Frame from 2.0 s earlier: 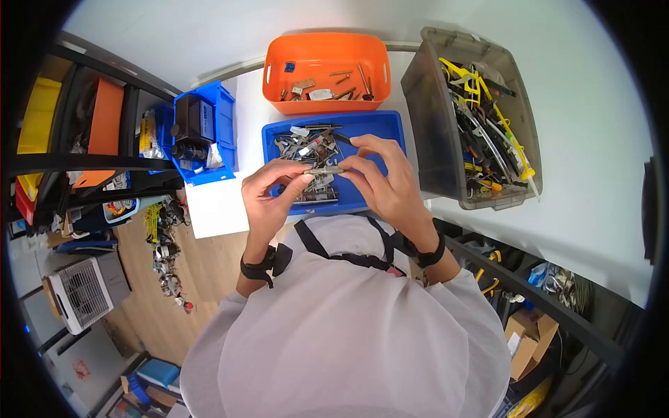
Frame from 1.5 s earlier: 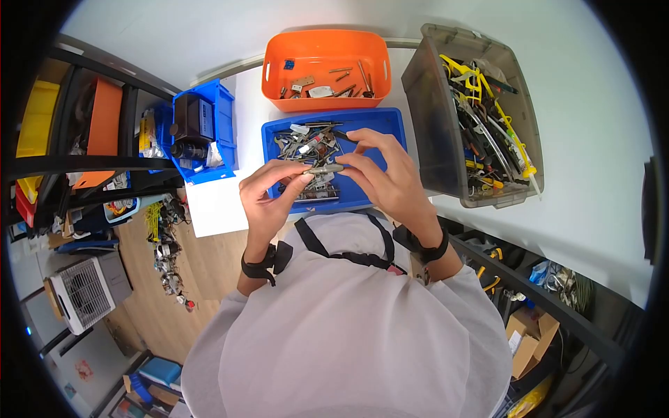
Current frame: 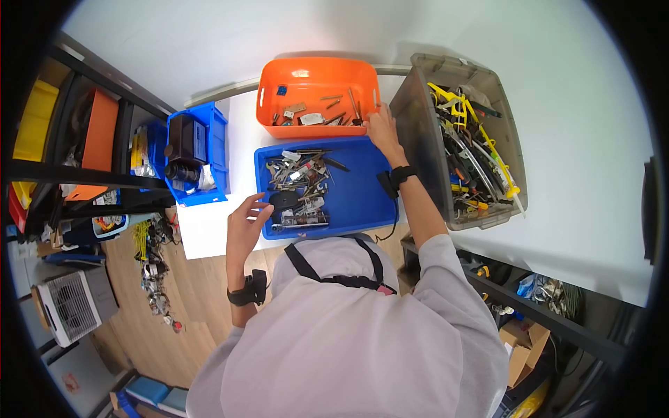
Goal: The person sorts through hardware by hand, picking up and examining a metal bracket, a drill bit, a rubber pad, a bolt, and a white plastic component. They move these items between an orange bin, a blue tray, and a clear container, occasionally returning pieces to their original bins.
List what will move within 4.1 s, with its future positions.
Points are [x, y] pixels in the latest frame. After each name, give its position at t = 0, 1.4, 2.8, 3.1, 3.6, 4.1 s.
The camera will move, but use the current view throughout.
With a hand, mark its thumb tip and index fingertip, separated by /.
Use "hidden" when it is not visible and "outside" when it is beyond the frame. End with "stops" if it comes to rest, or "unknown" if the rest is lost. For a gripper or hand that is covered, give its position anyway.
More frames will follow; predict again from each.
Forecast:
flat metal bracket: hidden [325, 168] [347, 204] [357, 215] [352, 160] [304, 116]
left hand: [271, 208]/[264, 194] [254, 218]/[248, 208] [321, 202]/[319, 195] [328, 213]/[328, 207] [290, 217]/[285, 204] [236, 211]/[233, 204]
right hand: [365, 123]/[369, 119] [324, 166]/[328, 165] [372, 208]/[374, 198] [382, 217]/[384, 208] [364, 165]/[368, 161] [316, 117]/[320, 122]

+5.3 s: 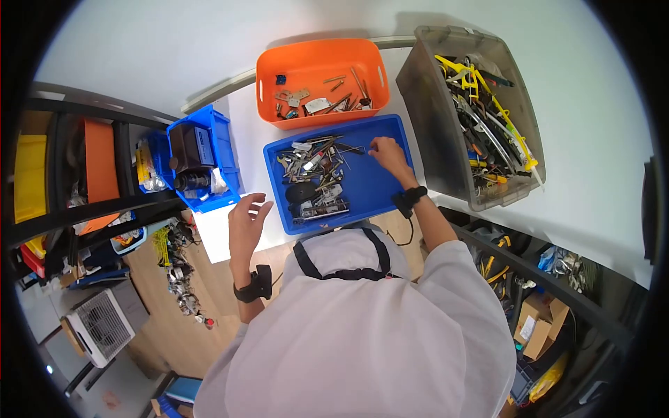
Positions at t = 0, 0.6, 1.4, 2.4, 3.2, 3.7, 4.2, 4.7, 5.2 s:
slim steel drill bit: [349, 147] [350, 149] [338, 171] [323, 181] [423, 165] [514, 186] [498, 180] hidden hidden
left hand: [270, 204]/[263, 198] [272, 222]/[264, 216] [296, 196]/[292, 187] [298, 195]/[299, 191] [336, 198]/[334, 165] [367, 189]/[358, 162] [361, 194]/[350, 167] [319, 204]/[308, 188] [277, 231]/[265, 220]
right hand: [371, 152]/[373, 146] [365, 148]/[365, 145] [363, 168]/[367, 161] [358, 181]/[354, 173] [440, 175]/[445, 172] [517, 197]/[520, 198] [501, 185]/[503, 184] [486, 168]/[489, 164] [346, 149]/[345, 139]

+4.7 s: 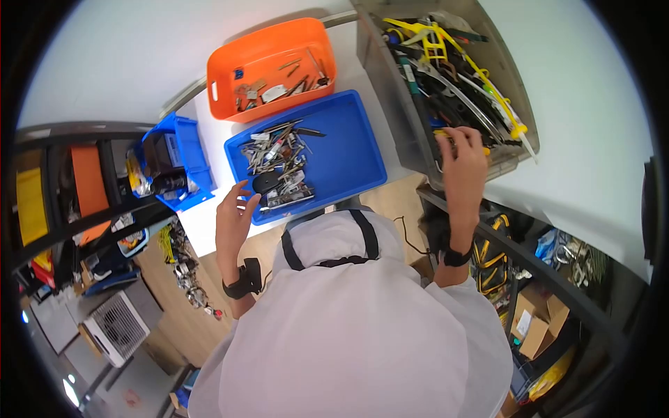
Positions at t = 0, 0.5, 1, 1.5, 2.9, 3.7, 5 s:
flat brass-coloured strip: hidden hidden hidden [294, 134] [250, 169] [275, 171] [290, 174]
left hand: [257, 196]/[247, 181] [226, 225]/[218, 216] [214, 237]/[208, 229] [212, 231]/[206, 223] [227, 179]/[232, 173] [265, 179]/[262, 179] [271, 178]/[274, 174]
right hand: [440, 138]/[446, 133] [295, 135]/[295, 125] [287, 130]/[285, 122] [287, 134]/[287, 128] [244, 163]/[249, 168] [273, 170]/[281, 175] [290, 183]/[295, 181]

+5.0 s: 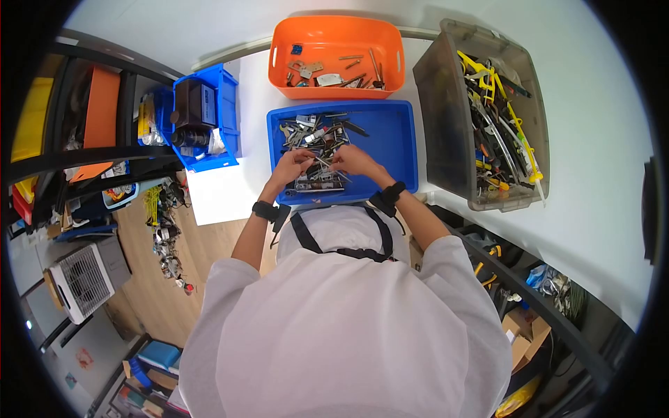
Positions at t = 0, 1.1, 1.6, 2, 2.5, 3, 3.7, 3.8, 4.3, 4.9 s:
flat brass-coloured strip: [331, 162] [319, 156] [310, 152] [311, 143] [382, 82] [376, 84] hidden hidden hidden hidden
long silver metal rod: [328, 166] [344, 167] [344, 167] [344, 167] [344, 167] [344, 167] [344, 167] [344, 167] [328, 163] [315, 181]
left hand: [313, 160]/[314, 158] [300, 160]/[300, 160] [292, 156]/[295, 157] [293, 154]/[295, 151] [275, 174]/[276, 167] unknown
right hand: [330, 170]/[334, 170] [335, 168]/[340, 151] [329, 154]/[330, 142] [329, 139]/[332, 131] [396, 77]/[400, 76] [388, 85]/[392, 87] [350, 173]/[353, 164] [352, 173]/[354, 165] [346, 169]/[348, 165] [334, 186]/[329, 190]

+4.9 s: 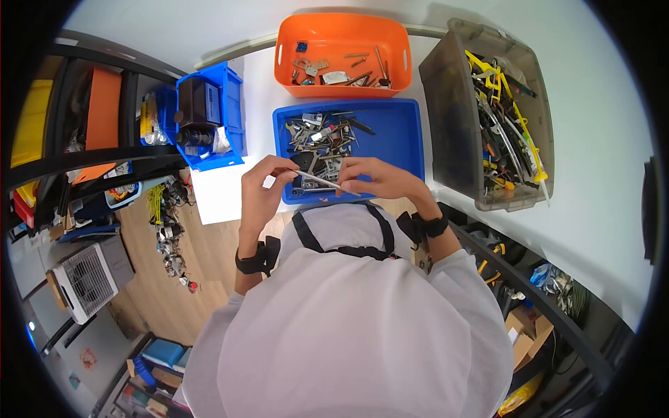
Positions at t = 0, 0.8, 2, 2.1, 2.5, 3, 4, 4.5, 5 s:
long silver metal rod: [326, 183] [329, 191] [359, 194] [371, 195] [420, 202] [507, 185] hidden hidden hidden
left hand: [293, 173]/[294, 166] [295, 170]/[301, 174] [331, 179]/[327, 169] [344, 178]/[340, 168] [395, 186]/[392, 175] [412, 185]/[416, 170] [383, 188]/[386, 178] [293, 174]/[291, 169] [255, 184]/[254, 181]
right hand: [344, 187]/[339, 191] [344, 190]/[340, 211] [386, 216]/[387, 210] [395, 217]/[397, 211] [431, 221]/[433, 212] [502, 204]/[505, 205] [518, 182]/[521, 177] [433, 172]/[438, 164] [338, 155]/[344, 150]

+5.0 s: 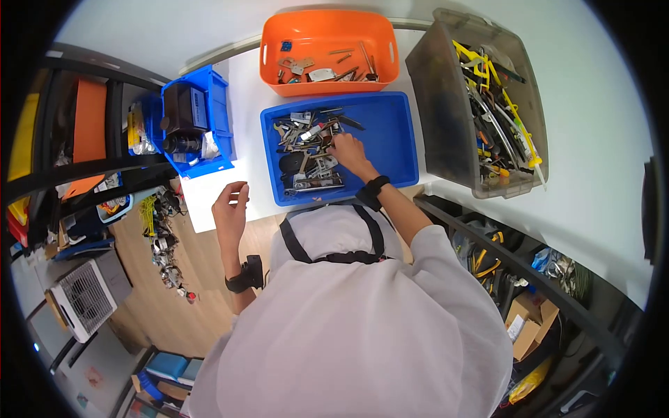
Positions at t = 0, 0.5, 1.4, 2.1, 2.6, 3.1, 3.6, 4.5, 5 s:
thin dark metal rod: hidden [330, 149] [327, 148] [357, 142] [362, 150] [374, 143] [384, 139] [494, 167] hidden
left hand: [246, 187]/[245, 184] [241, 174]/[242, 172] [325, 150]/[328, 147] [314, 157]/[309, 151] [346, 141]/[361, 136] [353, 136]/[356, 130] [357, 134]/[356, 126] [344, 132]/[344, 131] [295, 139]/[290, 138]
right hand: [329, 153]/[334, 147] [333, 148]/[338, 146] [330, 156]/[331, 155] [365, 157]/[363, 157] [377, 164]/[372, 171] [399, 153]/[389, 165] [415, 153]/[408, 160] [504, 176]/[508, 176] [500, 168]/[504, 161]

